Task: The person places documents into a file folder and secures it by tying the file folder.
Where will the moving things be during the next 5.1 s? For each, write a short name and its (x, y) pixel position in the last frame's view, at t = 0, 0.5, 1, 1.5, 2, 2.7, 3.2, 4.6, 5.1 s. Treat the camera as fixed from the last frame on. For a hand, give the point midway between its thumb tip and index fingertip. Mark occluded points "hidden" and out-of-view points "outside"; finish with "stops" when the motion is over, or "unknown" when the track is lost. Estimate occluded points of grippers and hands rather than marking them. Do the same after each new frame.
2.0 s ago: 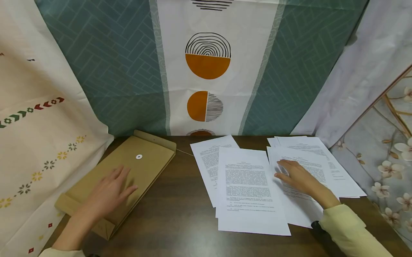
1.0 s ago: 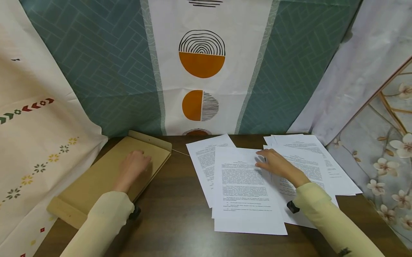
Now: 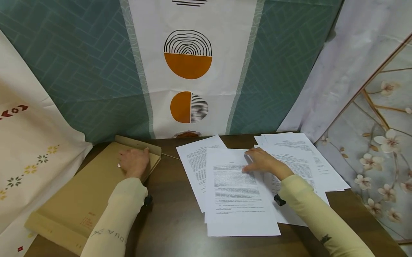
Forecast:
brown paper file envelope: (99, 189) (101, 188) (101, 191) (104, 197) (113, 201) (120, 206) (123, 205) (129, 197) (128, 197)
white printed sheet: (238, 188) (238, 188) (238, 188) (238, 188) (238, 188) (238, 188) (237, 188) (236, 186) (244, 165)
left hand: (135, 152) (139, 158) (141, 159) (157, 166) (159, 168) (165, 187) (170, 197) (173, 190) (172, 188)
right hand: (242, 162) (242, 164) (241, 163) (241, 162) (241, 161) (241, 161) (242, 161) (256, 156) (273, 143)

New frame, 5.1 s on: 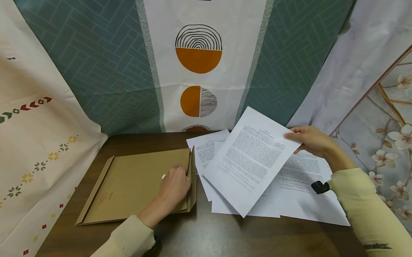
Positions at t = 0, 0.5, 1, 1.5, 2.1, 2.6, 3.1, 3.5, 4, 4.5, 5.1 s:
white printed sheet: (252, 158) (242, 141) (238, 147) (233, 151) (224, 151) (216, 167) (207, 173) (196, 174) (201, 174) (200, 175) (200, 177)
right hand: (281, 137) (279, 127) (272, 126) (263, 129) (254, 135) (246, 166) (239, 171) (225, 179) (208, 181) (200, 178) (205, 181)

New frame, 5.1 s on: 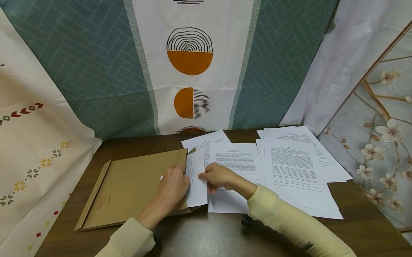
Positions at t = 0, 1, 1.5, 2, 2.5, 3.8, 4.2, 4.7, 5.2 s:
white printed sheet: (194, 177) (189, 173) (188, 170) hidden hidden hidden hidden hidden hidden
right hand: (199, 182) (188, 184) (186, 185) (193, 181) (220, 167) (235, 146) stops

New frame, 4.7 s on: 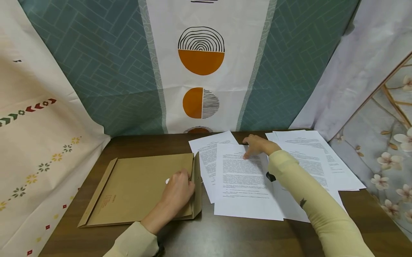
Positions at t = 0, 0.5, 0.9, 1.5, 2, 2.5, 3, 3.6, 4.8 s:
white printed sheet: (246, 178) (246, 178) (246, 177) (245, 172) (244, 166) (253, 161) (257, 146) (238, 141) (231, 166)
right hand: (241, 150) (241, 150) (243, 150) (241, 143) (255, 135) (274, 136) (285, 131) (268, 133) (259, 156)

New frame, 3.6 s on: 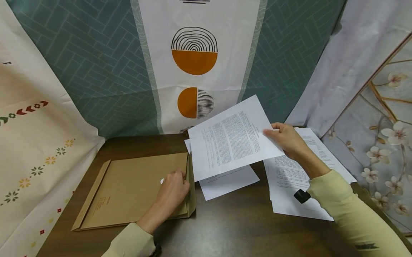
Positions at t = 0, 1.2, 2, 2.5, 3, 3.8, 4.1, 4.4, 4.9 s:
white printed sheet: (232, 139) (226, 164) (217, 168) (204, 179) (193, 180) (195, 181) (196, 181) (194, 181) (192, 181)
right hand: (262, 131) (253, 153) (246, 159) (233, 172) (228, 175) (214, 177) (207, 177) (198, 178) (191, 178)

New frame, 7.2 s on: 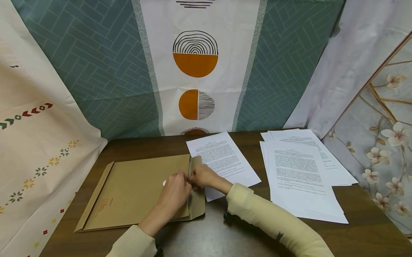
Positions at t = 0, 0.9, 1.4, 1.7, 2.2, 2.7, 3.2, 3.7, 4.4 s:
white printed sheet: (221, 162) (221, 162) (221, 162) (220, 162) (218, 166) (221, 169) (224, 172) (232, 175) (246, 167)
right hand: (189, 182) (211, 150) (209, 143) (205, 141) (206, 143) (214, 146) (221, 143) (235, 145) (258, 140)

